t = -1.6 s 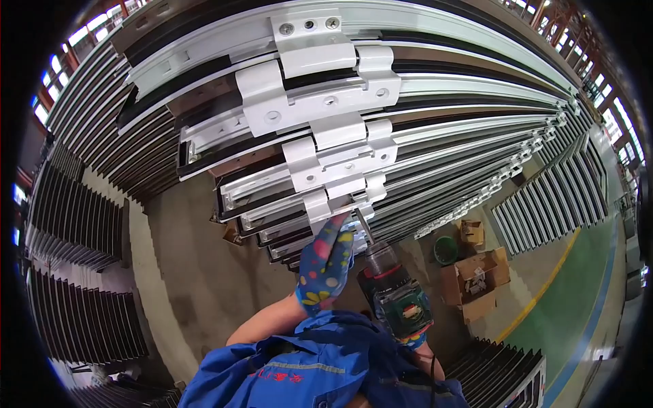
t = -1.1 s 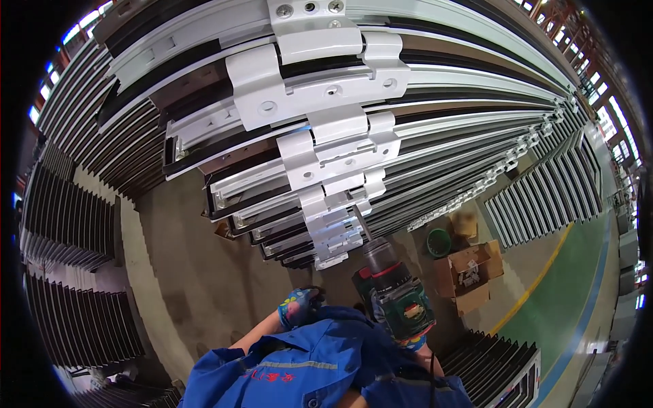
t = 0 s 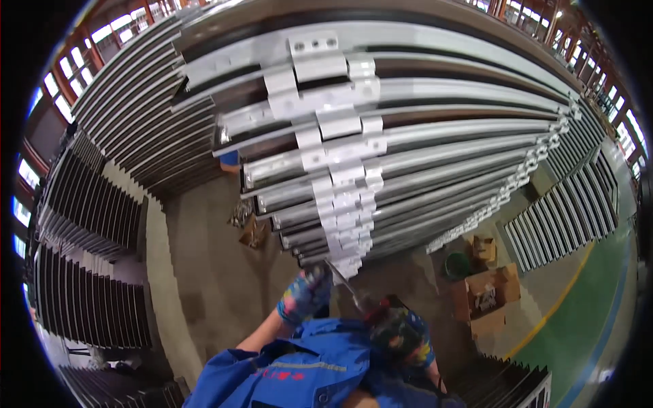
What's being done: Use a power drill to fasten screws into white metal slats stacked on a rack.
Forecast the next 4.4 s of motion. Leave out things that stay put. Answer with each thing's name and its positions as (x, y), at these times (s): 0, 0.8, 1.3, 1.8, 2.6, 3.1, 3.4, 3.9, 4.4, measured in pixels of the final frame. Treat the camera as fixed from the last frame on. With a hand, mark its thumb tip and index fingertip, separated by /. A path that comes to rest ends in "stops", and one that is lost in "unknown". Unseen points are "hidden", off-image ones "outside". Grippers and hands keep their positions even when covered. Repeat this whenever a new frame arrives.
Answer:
green and black cordless drill: (389, 324) (397, 348) (402, 319) (383, 308) (370, 299) (394, 300) (401, 299) (394, 302) (401, 303)
left hand: (322, 270)/(322, 282) (325, 293)/(329, 296) (329, 263)/(335, 271) (323, 244)/(322, 250) (322, 240)/(318, 249) (336, 243)/(337, 243) (337, 237)/(345, 242) (345, 239)/(353, 246) (348, 242)/(353, 244)
right hand: (383, 340)/(379, 330) (394, 362)/(390, 351) (391, 325)/(392, 315) (370, 314)/(371, 309) (356, 308)/(355, 297) (369, 307)/(371, 298) (375, 299)/(378, 290) (373, 299)/(376, 291) (379, 301)/(380, 296)

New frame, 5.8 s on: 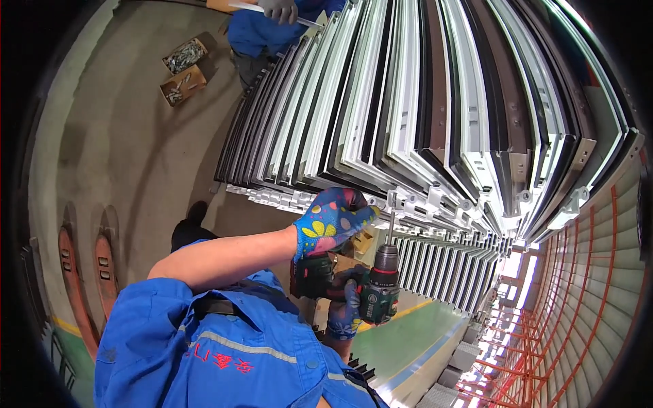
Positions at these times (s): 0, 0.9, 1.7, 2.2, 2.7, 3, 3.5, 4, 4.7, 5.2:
green and black cordless drill: (373, 290) (379, 291) (381, 291) (381, 291) (382, 292) (378, 291) (370, 288) (373, 288) (369, 283) (367, 278)
left hand: (370, 215)/(364, 216) (379, 211)/(363, 219) (377, 210)/(358, 217) (376, 211)/(365, 216) (377, 211)/(357, 218) (376, 211)/(362, 216) (376, 212)/(363, 217) (371, 214)/(364, 213) (372, 204)/(360, 211) (373, 202)/(363, 208)
right hand: (350, 280)/(353, 272) (355, 282)/(359, 268) (355, 284)/(360, 267) (358, 284)/(358, 274) (357, 286)/(359, 271) (356, 283)/(358, 268) (348, 276)/(350, 266) (351, 278)/(350, 271) (341, 274)/(351, 263) (339, 269)/(345, 265)

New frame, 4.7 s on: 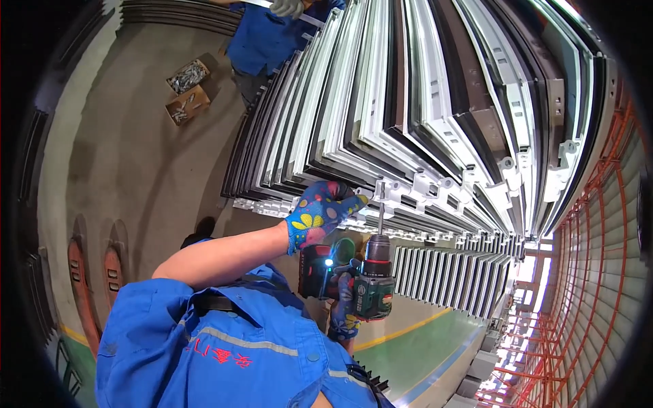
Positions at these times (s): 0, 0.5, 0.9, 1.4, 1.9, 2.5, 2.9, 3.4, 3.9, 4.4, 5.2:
green and black cordless drill: (368, 284) (367, 280) (367, 281) (366, 282) (354, 268) (343, 257) (328, 296) (332, 314) (331, 311) (334, 317) (347, 282)
left hand: (364, 201)/(354, 209) (364, 198)/(356, 206) (363, 200)/(356, 206) (365, 201)/(356, 208) (357, 196)/(354, 197) (269, 268)/(280, 261) (281, 275)/(285, 270) (294, 246)/(295, 248) (297, 234)/(297, 235) (299, 242)/(295, 243) (367, 219)/(377, 198)
right hand: (339, 275)/(349, 264) (338, 271)/(344, 267) (346, 271)/(350, 263) (346, 273)/(350, 268) (337, 263)/(342, 261) (352, 264)/(349, 248) (318, 303)/(321, 293) (324, 324)/(332, 308) (324, 324)/(334, 305) (329, 330)/(336, 310) (329, 286)/(335, 279)

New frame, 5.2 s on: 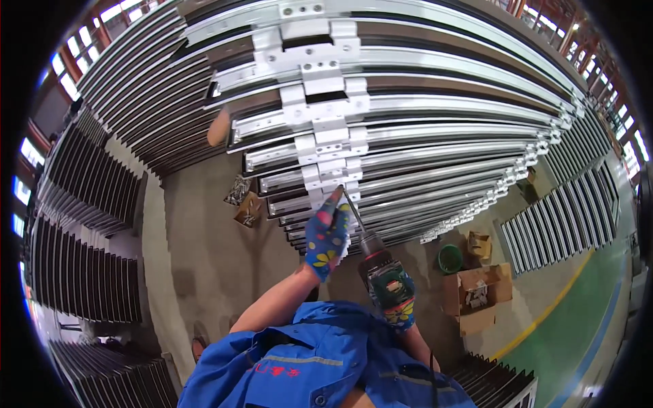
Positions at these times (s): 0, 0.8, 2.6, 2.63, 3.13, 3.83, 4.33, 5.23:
green and black cordless drill: (386, 277) (375, 270) (393, 323) (392, 324) (396, 320) (379, 290) (367, 287) (360, 288)
left hand: (344, 210)/(341, 190) (323, 237)/(332, 233) (323, 265)/(333, 269) (324, 267)/(333, 270) (327, 275)/(333, 281) (315, 233)/(319, 238) (321, 224)/(316, 230) (318, 224)/(313, 230)
right hand: (369, 287)/(370, 278) (360, 278)/(362, 267) (389, 331)/(386, 321) (389, 332)/(386, 321) (388, 332)/(385, 319) (369, 298)/(366, 289) (354, 293)/(354, 282) (344, 295)/(345, 283)

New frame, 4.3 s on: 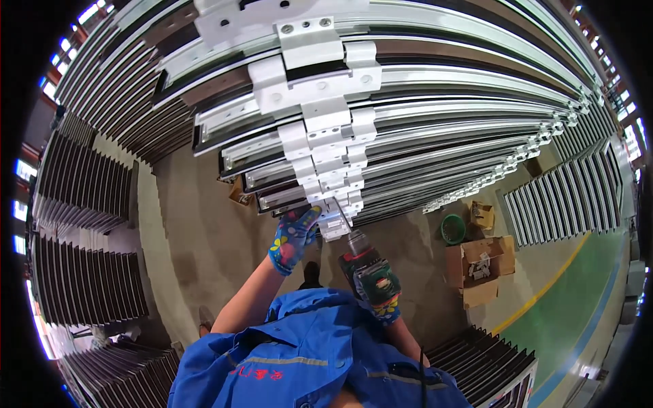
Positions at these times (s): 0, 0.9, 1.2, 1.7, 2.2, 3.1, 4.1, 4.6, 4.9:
green and black cordless drill: (371, 275) (364, 276) (360, 278) (380, 275) (392, 274) (390, 278) (386, 279) (394, 275) (392, 276)
left hand: (318, 211)/(313, 218) (314, 212)/(310, 219) (316, 213)/(312, 219) (329, 209)/(332, 217) (342, 208)/(345, 218) (346, 210)/(349, 215) (338, 210)/(344, 220) (344, 208)/(348, 215) (340, 209)/(343, 219)
right hand: (358, 281)/(358, 271) (347, 284)/(348, 271) (346, 281)/(348, 270) (359, 278)/(362, 272) (370, 277)/(373, 267) (368, 279)/(374, 265) (365, 278)/(370, 267) (372, 277)/(375, 268) (371, 274)/(374, 270)

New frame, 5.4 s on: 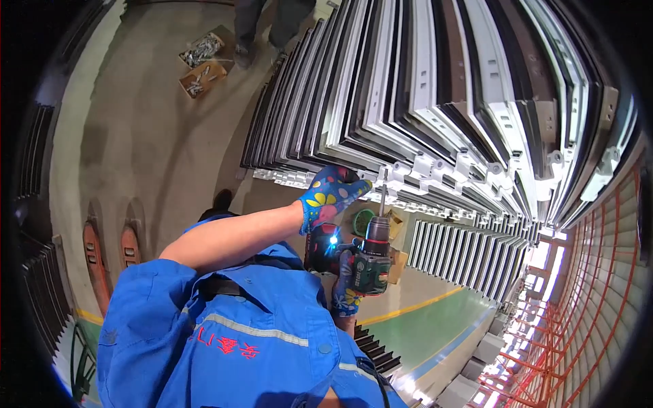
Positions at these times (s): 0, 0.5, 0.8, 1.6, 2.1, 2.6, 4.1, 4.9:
green and black cordless drill: (368, 262) (354, 256) (352, 255) (346, 253) (346, 253) (348, 249) (340, 293) (345, 292)
left hand: (367, 190)/(362, 192) (357, 183)/(350, 185) (359, 180)/(355, 184) (361, 182)/(356, 188) (299, 201)/(306, 204) (304, 248)/(313, 237) (330, 231)/(325, 238) (330, 221)/(327, 228)
right hand: (345, 253)/(350, 248) (331, 249)/(339, 244) (330, 249)/(337, 243) (328, 253)/(334, 248) (332, 255)/(336, 246) (341, 251)/(346, 237) (334, 298)/(336, 290) (336, 294)/(340, 284)

